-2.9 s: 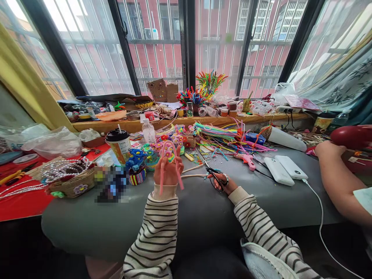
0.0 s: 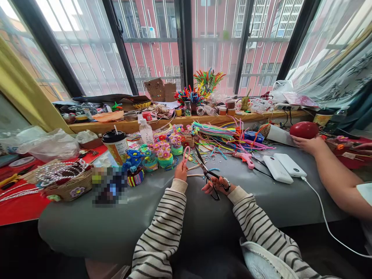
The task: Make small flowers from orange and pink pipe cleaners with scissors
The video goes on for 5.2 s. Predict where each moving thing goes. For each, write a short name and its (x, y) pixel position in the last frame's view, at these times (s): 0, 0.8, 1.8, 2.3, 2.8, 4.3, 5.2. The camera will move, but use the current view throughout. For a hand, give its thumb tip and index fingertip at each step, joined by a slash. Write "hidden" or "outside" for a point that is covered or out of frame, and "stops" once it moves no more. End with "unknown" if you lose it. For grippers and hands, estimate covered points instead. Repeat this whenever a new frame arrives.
black-handled scissors: (207, 172) (208, 170) (210, 169) (230, 174) hidden (234, 171) (234, 171)
pink pipe cleaner bunch: (185, 157) (193, 162) (185, 163) (176, 149) (180, 149) (195, 160) (197, 163)
left hand: (186, 164)/(188, 161) (191, 167)/(195, 169) (183, 167)/(185, 168) (168, 164)/(171, 163) (173, 164)/(177, 165) (196, 173)/(199, 174) (196, 179)/(199, 181)
right hand: (221, 179)/(212, 186) (220, 175)/(212, 183) (222, 174)/(213, 183) (232, 180)/(233, 187) unknown

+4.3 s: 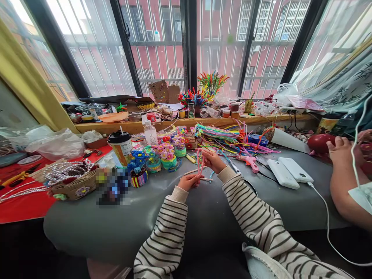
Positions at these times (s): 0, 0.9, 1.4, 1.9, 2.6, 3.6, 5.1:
pink pipe cleaner bunch: (200, 163) (202, 165) (201, 168) (202, 167) (200, 171) stops
right hand: (203, 153)/(196, 151) (204, 151)/(199, 152) (206, 152)/(201, 153) (207, 152)/(204, 154) (205, 153)/(202, 156) (205, 153)/(205, 155) (203, 154)/(203, 157)

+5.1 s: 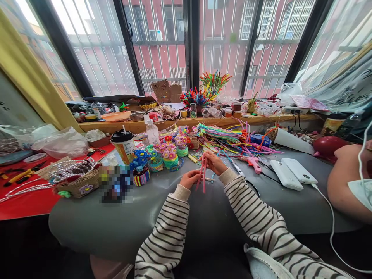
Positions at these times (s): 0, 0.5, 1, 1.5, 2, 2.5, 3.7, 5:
black-handled scissors: (242, 175) (242, 175) (242, 175) (242, 175) (242, 175) hidden (243, 176) (216, 164)
pink pipe cleaner bunch: (203, 170) (202, 169) (203, 168) (203, 168) (204, 167) (204, 164) (194, 154) (199, 158)
left hand: (202, 174)/(203, 173) (203, 174)/(206, 174) (200, 174)/(203, 177) (200, 177)/(204, 177) (200, 179)/(202, 179) (196, 178)/(195, 179) (192, 167)/(192, 167) (195, 169)/(195, 169)
right hand: (205, 154)/(205, 157) (207, 152)/(205, 154) (210, 152)/(210, 156) (211, 153)/(210, 155) (214, 152)/(214, 155) (223, 153)/(220, 153) (244, 180)/(242, 185) (224, 169)/(219, 173)

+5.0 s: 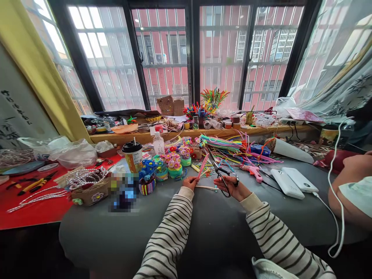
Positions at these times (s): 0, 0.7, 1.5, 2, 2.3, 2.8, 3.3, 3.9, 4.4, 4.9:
black-handled scissors: (219, 170) (218, 174) (216, 170) (216, 172) (217, 173) (214, 175) (214, 170) (214, 172) (237, 176) (250, 183)
right hand: (226, 176)/(222, 180) (225, 178)/(220, 182) (228, 175)/(219, 182) (225, 179)/(219, 185) (227, 180)/(222, 187) (221, 183)/(215, 187) (227, 177)/(218, 183) (219, 177)/(218, 183) (236, 182)/(240, 184) (253, 191)/(254, 187)

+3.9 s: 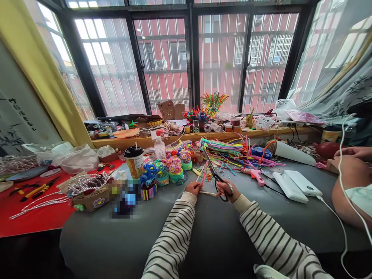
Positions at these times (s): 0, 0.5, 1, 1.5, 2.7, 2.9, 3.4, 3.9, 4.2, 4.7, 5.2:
black-handled scissors: (216, 176) (240, 180) (252, 187) (255, 190) stops
pink pipe cleaner bunch: (203, 174) (203, 172) (203, 170) (194, 166) (190, 173) (188, 175) (191, 177) (191, 177) (191, 177) hidden hidden
pale peach pipe cleaner piece: (208, 193) (208, 193) (208, 193) (208, 193) (210, 179) (211, 172) (204, 171) (201, 170) (200, 173) (202, 173) (201, 165)
left hand: (202, 184)/(204, 185) (201, 183)/(202, 183) (200, 182)/(201, 183) (190, 177)/(190, 177) (183, 182)/(183, 181) (183, 183)/(183, 181) (185, 179)/(184, 176) (188, 171)/(188, 170) (186, 172)/(186, 171) (187, 172)/(188, 173) (191, 172)/(192, 171)
right hand: (220, 181)/(220, 187) (239, 185)/(242, 187) (256, 195)/(257, 190) (262, 193)/(260, 190) (224, 181)/(222, 182) (221, 177)/(220, 178) (211, 175)/(210, 175) (211, 176)/(210, 177) (211, 178)/(211, 180) (214, 175)/(214, 177) (211, 167)/(209, 165)

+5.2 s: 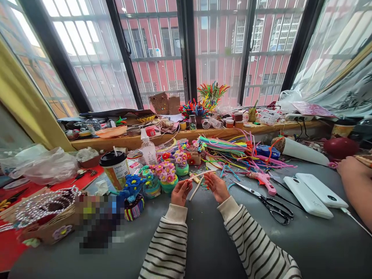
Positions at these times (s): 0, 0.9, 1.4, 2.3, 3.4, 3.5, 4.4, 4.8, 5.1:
pale peach pipe cleaner piece: (199, 175) (198, 174) (196, 176) (194, 177) (191, 178) (191, 179) (191, 182) (189, 178) (190, 177)
left hand: (187, 184)/(188, 181) (192, 175)/(190, 172) (192, 175)/(186, 171) (190, 175)/(184, 173) (183, 174)/(188, 176) (181, 175)/(186, 176) (181, 174)/(186, 178) (182, 174)/(186, 177) (182, 174)/(186, 182)
right hand: (211, 175)/(209, 172) (204, 172)/(203, 173) (198, 178)/(195, 178) (195, 185)/(195, 177) (196, 186)/(194, 184) (198, 188)/(194, 187) (197, 190)/(197, 187) (198, 186)/(198, 186) (199, 187)/(200, 186)

